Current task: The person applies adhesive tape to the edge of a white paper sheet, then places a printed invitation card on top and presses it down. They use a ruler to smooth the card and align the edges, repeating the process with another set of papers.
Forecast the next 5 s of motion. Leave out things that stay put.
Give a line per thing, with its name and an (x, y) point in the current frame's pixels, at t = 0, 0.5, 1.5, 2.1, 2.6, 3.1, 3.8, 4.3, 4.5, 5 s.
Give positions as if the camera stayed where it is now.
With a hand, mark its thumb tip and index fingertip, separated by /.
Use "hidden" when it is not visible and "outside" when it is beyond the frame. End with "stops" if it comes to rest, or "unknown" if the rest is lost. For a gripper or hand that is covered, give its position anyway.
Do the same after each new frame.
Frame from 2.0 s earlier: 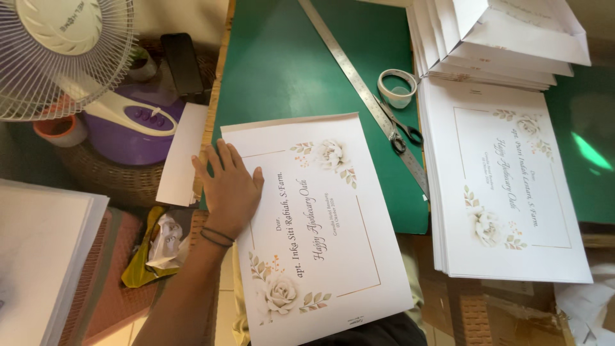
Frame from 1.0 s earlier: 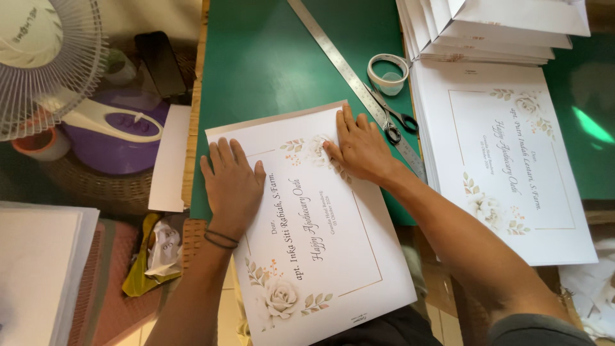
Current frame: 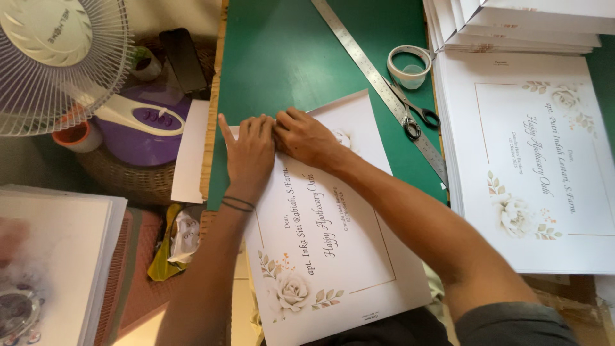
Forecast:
floral invitation sheet (Inka Siti Rabiah): (324, 219) (319, 232) (300, 165) (289, 129) (293, 125) stops
long steel ruler: (376, 80) (376, 80) (375, 85) (302, 100) (307, 85) (309, 84) (314, 84) (319, 84) (329, 63) (305, 98)
left hand: (268, 140)/(265, 119) (282, 180)/(253, 151) (314, 277)/(322, 218) (279, 92)/(249, 58) (292, 78)/(273, 50) (292, 76)/(274, 49) (292, 77)/(275, 51) (293, 73)/(274, 46) (312, 91)/(281, 60) (314, 148)/(290, 80)
right hand: (274, 143)/(278, 132) (331, 189)/(351, 148) (435, 218)/(426, 183) (327, 236)/(336, 213) (331, 231)/(333, 195) (333, 229)/(333, 194) (328, 233)/(339, 184) (332, 232)/(338, 191) (333, 221)/(338, 189) (379, 212)/(399, 177)

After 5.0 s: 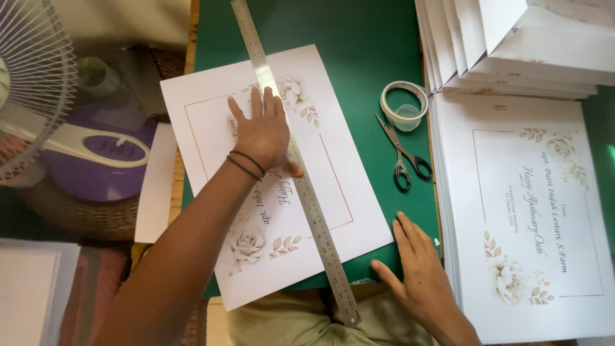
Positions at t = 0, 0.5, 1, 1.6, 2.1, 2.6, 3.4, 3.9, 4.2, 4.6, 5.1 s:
floral invitation sheet (Inka Siti Rabiah): (274, 173) (270, 173) (266, 177) (277, 175) (274, 179) (255, 192) (248, 172) (249, 172) (235, 187) (251, 178) (494, 307)
long steel ruler: (290, 154) (280, 148) (283, 153) (285, 177) (387, 291) (289, 172) (271, 152) (272, 149) (286, 175) (321, 194) (349, 203)
small clear plastic cup: (406, 117) (406, 117) (406, 117) (406, 117) (406, 117) (357, 108) (286, 94) (303, 130) (367, 279) (395, 171) (395, 171)
left hand: (301, 182)/(273, 100) (301, 180)/(271, 99) (302, 178)/(274, 95) (281, 148)/(250, 110) (282, 160)/(260, 119) (315, 203)/(295, 140) (316, 225)/(283, 140) (315, 223)/(281, 138) (317, 225)/(285, 144) (326, 277)/(317, 199) (460, 287)/(439, 197)
right hand: (373, 262)/(396, 220) (369, 162)/(344, 163) (323, 103)/(297, 98) (356, 337)/(349, 279) (386, 275)/(383, 245) (377, 134)/(385, 107) (297, 105)/(285, 100) (314, 139)/(317, 141) (377, 295)/(366, 277) (334, 335)/(332, 318) (415, 270)/(403, 241)

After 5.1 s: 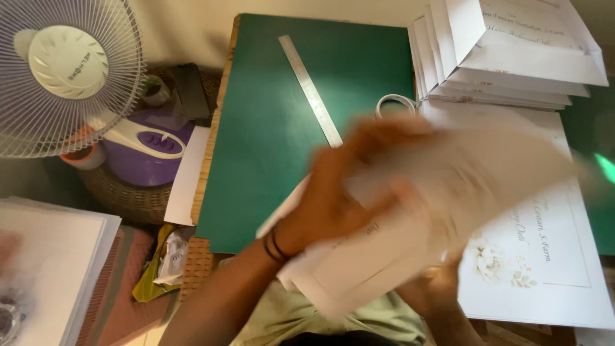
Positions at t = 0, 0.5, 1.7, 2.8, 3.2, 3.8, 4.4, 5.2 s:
floral invitation sheet (Inka Siti Rabiah): (423, 207) (278, 195) (282, 170) (273, 167) stops
long steel ruler: (332, 136) (334, 140) (297, 146) (301, 151) (298, 145) (299, 144) (300, 156) (303, 153)
left hand: (398, 189)/(387, 136) (271, 142)/(248, 112) (290, 110)/(274, 85) (293, 112)/(279, 83) (293, 112)/(278, 84) (301, 111)/(281, 85) (307, 175)/(288, 120) (306, 174)/(294, 113)
right hand: (398, 238)/(391, 219) (379, 263)/(381, 219) (337, 265)/(337, 227) (322, 257)/(327, 223) (320, 256)/(335, 217) (320, 251)/(329, 221) (369, 240)/(357, 223) (295, 57)/(288, 66)

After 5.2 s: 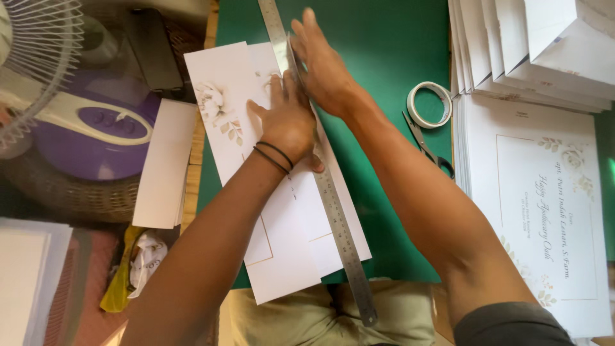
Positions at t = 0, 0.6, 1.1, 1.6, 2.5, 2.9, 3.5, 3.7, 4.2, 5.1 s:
floral invitation sheet (Inka Siti Rabiah): (277, 173) (280, 182) (291, 188) (284, 186) (283, 177) (285, 182) (323, 253) (319, 257) (500, 285) outside
long steel ruler: (312, 149) (316, 157) (340, 128) (316, 140) (313, 162) (316, 156) (351, 179) (384, 189) stops
small clear plastic cup: (426, 179) (426, 179) (426, 179) (426, 179) (292, 25) (337, 170) (433, 210) stops
left hand: (315, 175)/(301, 94) (320, 181)/(293, 87) (334, 188)/(328, 123) (334, 184)/(322, 112) (332, 215)/(307, 137) (334, 212)/(306, 134) (350, 281)/(323, 197) (293, 289)/(287, 235) (359, 339)/(356, 296) (334, 310)/(334, 280)
right hand: (314, 17)/(295, 24) (345, 337)/(348, 293) (390, 295)/(384, 247) (381, 261)/(379, 228) (297, 37)/(289, 38) (350, 187)/(340, 173) outside/(346, 339) (371, 327)/(368, 309) outside outside/(465, 337)

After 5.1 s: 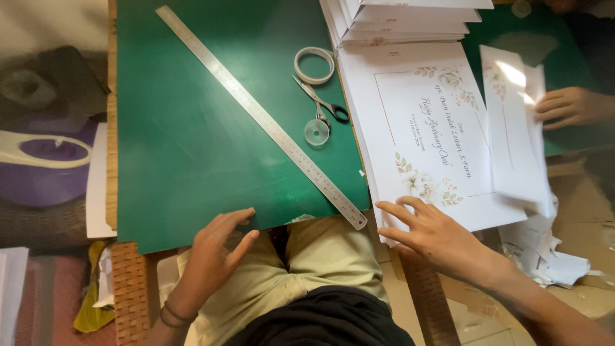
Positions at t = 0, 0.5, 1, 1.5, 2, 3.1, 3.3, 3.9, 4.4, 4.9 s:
small clear plastic cup: (316, 133) (316, 133) (316, 133) (316, 133) (316, 133) (336, 139) (331, 131) stops
roll of white adhesive tape: (314, 65) (314, 65) (314, 65) (314, 65) (314, 65) (314, 65) (314, 65) (241, 93) (287, 128) (300, 206)
floral invitation sheet (Putri Indah Lestari): (434, 135) (434, 135) (434, 135) (436, 136) (460, 147) (153, 260) (159, 259) (148, 268) (155, 262) (158, 219)
left hand: (255, 234)/(251, 211) (252, 231)/(249, 209) (250, 229)/(249, 208) (250, 229)/(249, 209) (254, 229)/(251, 207) (0, 304)/outside (17, 292)/(14, 290) (2, 316)/outside (6, 296)/(5, 299) outside
right hand: (398, 249)/(377, 229) (403, 252)/(382, 229) (400, 253)/(397, 230) (406, 249)/(399, 230) (514, 202)/(496, 174) (344, 152)/(339, 150) (332, 130)/(333, 126) (253, 121)/(255, 116) (299, 146)/(302, 145) (311, 238)/(305, 230)

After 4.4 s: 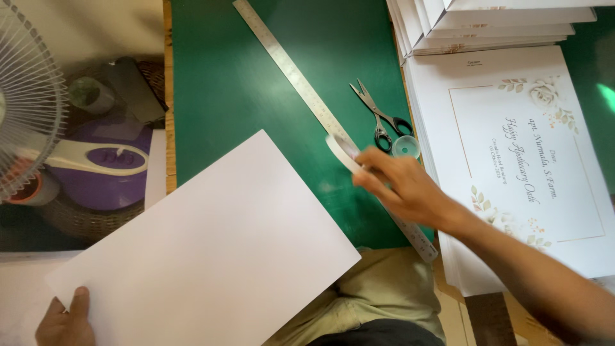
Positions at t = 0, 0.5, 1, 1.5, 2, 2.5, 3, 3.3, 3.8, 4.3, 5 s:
roll of white adhesive tape: (344, 154) (356, 239) (346, 270) (359, 277) (362, 272) (364, 272) (365, 271) (366, 271) (363, 270) (362, 271) (364, 262)
floral invitation sheet (Putri Indah Lestari): (204, 264) (207, 239) (207, 239) (211, 239) (210, 236) (210, 238) (209, 240) (207, 242) (207, 240) (205, 241) (208, 235)
left hand: (81, 290)/(81, 291) (67, 250)/(6, 246) (330, 227)/(337, 234) (242, 105)/(238, 108) (245, 107)/(243, 108) (245, 108)/(243, 108) (245, 110)/(243, 110) (242, 110)/(232, 104) (242, 107)/(229, 101) (243, 106)/(228, 100) (323, 233)/(340, 222)
right hand: (358, 176)/(359, 170) (365, 275)/(359, 266) (352, 295)/(350, 287) (359, 275)/(355, 258) (358, 272)/(354, 264) (358, 272)/(354, 265) (358, 273)/(355, 264) (360, 272)/(356, 265) (361, 268)/(355, 263) (360, 270)/(354, 263) (357, 269)/(350, 249)

